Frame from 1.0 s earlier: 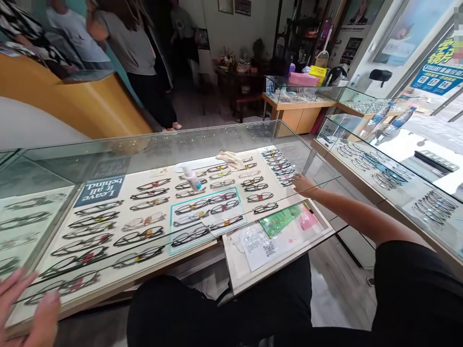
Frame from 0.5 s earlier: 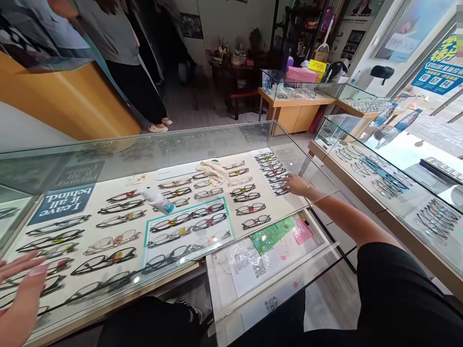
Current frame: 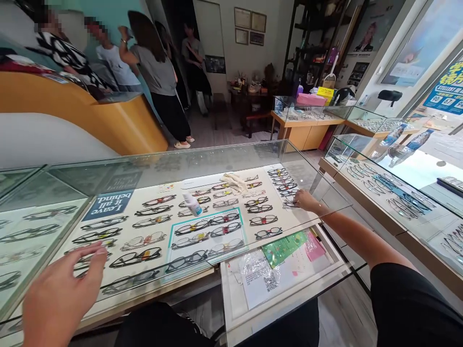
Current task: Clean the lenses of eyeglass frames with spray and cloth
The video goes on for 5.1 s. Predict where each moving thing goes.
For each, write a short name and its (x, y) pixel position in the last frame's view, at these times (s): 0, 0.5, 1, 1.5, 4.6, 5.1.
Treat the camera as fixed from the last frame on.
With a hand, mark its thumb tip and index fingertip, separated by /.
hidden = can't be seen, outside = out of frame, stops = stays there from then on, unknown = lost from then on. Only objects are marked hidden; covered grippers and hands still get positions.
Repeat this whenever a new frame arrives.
black and clear pink eyeglasses bunch: (291, 201) (285, 257) (266, 220) (287, 191) stops
blue and black eyeglasses bunch: (287, 190) (287, 190) hidden hidden hidden (260, 283)
left hand: (100, 248)/(104, 249) (108, 252)/(114, 253) (111, 252)/(116, 250) (111, 249)/(115, 249) (163, 192)/(145, 190) (162, 194)/(146, 190)
right hand: (297, 203)/(295, 203) (286, 261)/(284, 256) (276, 222)/(274, 222) (290, 191)/(287, 191) unknown

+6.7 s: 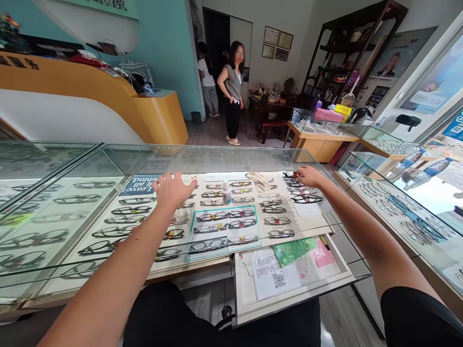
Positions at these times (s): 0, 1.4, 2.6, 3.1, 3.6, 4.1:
thin grey and clear eyeglasses bunch: hidden hidden hidden hidden (278, 206) (265, 279)
left hand: (195, 179)/(181, 175) (198, 180)/(184, 175) (194, 181)/(182, 176) (196, 181)/(183, 175) (201, 177)/(179, 167) (205, 176)/(188, 172)
right hand: (300, 178)/(298, 179) (272, 265)/(272, 261) unknown

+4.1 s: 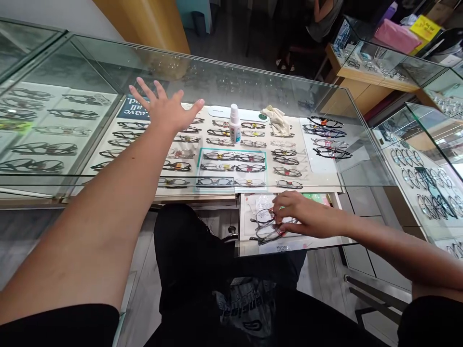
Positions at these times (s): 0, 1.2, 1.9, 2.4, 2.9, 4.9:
thin grey and clear eyeglasses bunch: (266, 225) (315, 107) (316, 108) (318, 109) (323, 110) (323, 110)
left hand: (204, 101)/(183, 93) (205, 103)/(170, 81) (204, 101)/(176, 86) (205, 101)/(178, 89) (206, 99)/(177, 89) (195, 101)/(172, 89)
right hand: (278, 226)/(277, 226) (322, 115)/(325, 113) (324, 111)/(321, 110) (324, 107)/(325, 108) (267, 172)/(263, 176) unknown

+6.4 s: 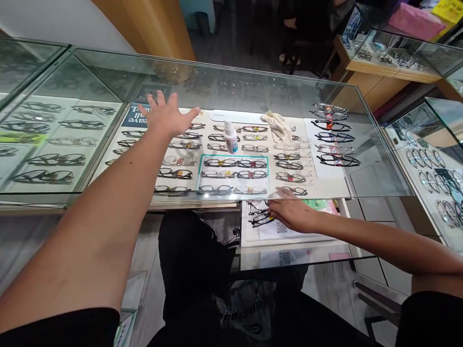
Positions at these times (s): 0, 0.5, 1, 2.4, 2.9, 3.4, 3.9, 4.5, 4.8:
dark eyeglasses bunch with yellow tag: (260, 214) (335, 97) (325, 92) (327, 98) stops
cream cleaning cloth: (278, 126) (278, 126) (278, 126) (278, 126) (278, 126) (278, 126) (278, 126) (276, 129) (287, 140)
left hand: (200, 107)/(173, 93) (201, 106)/(173, 93) (199, 107)/(172, 95) (201, 103)/(187, 102) (279, 205)/(282, 165) (279, 200)/(275, 160) (277, 195)/(283, 175) (275, 215)/(270, 221) (236, 236)/(231, 243)
right hand: (271, 211)/(270, 216) (344, 102)/(346, 118) (331, 95)/(338, 105) (285, 241)/(291, 247) (302, 243)/(315, 240) (318, 235)/(331, 233) (302, 194)/(309, 194) (276, 125)/(267, 117) (286, 146)/(273, 137)

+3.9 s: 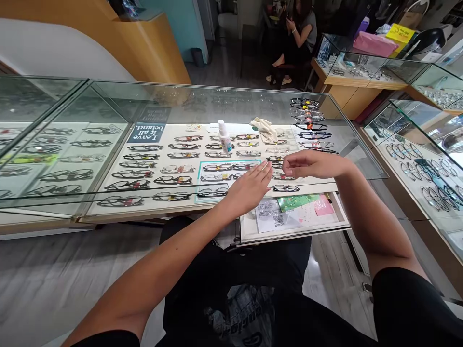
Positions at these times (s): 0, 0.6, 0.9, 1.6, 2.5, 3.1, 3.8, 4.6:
cream cleaning cloth: (265, 130) (264, 133) (275, 140) (242, 190) (183, 176) (201, 176) (263, 171) (249, 162)
left hand: (269, 187)/(274, 170) (265, 197)/(263, 208) (232, 215)/(229, 228) (244, 195)/(245, 193) (176, 150)/(177, 156) (202, 169)/(196, 172) (270, 180)/(256, 171) (255, 169)/(255, 151)
right hand: (284, 175)/(293, 178) (263, 129)/(256, 123) (274, 145)/(263, 140) (260, 192)/(239, 190) (277, 194)/(279, 198) (280, 185)/(281, 186) (281, 188)/(280, 190) (284, 187)/(283, 183)

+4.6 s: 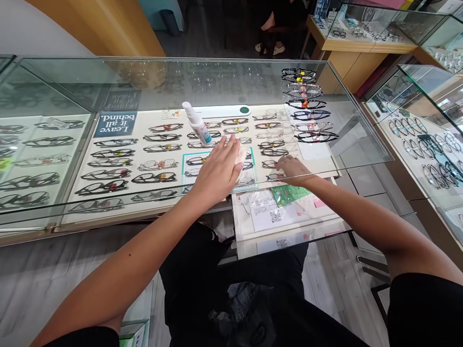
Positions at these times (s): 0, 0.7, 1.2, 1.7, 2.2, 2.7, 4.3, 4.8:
cream cleaning cloth: (235, 154) (267, 172) (199, 176) (146, 167) (141, 164) stops
dark eyeglasses bunch with red tag: (275, 171) (275, 170) (276, 169) (276, 173) (264, 187) (263, 155) (273, 155) (273, 155)
left hand: (242, 163)/(241, 141) (281, 184)/(277, 157) (200, 189)/(201, 163) (143, 177)/(140, 157) (140, 175)/(136, 155) (141, 174)/(136, 154) (146, 166)/(139, 149) (148, 170)/(141, 146)
right hand: (278, 177)/(278, 172) (280, 179)/(280, 175) (282, 174)/(280, 173) (281, 175)/(281, 176) (279, 190)/(278, 194) (274, 159)/(269, 160) unknown

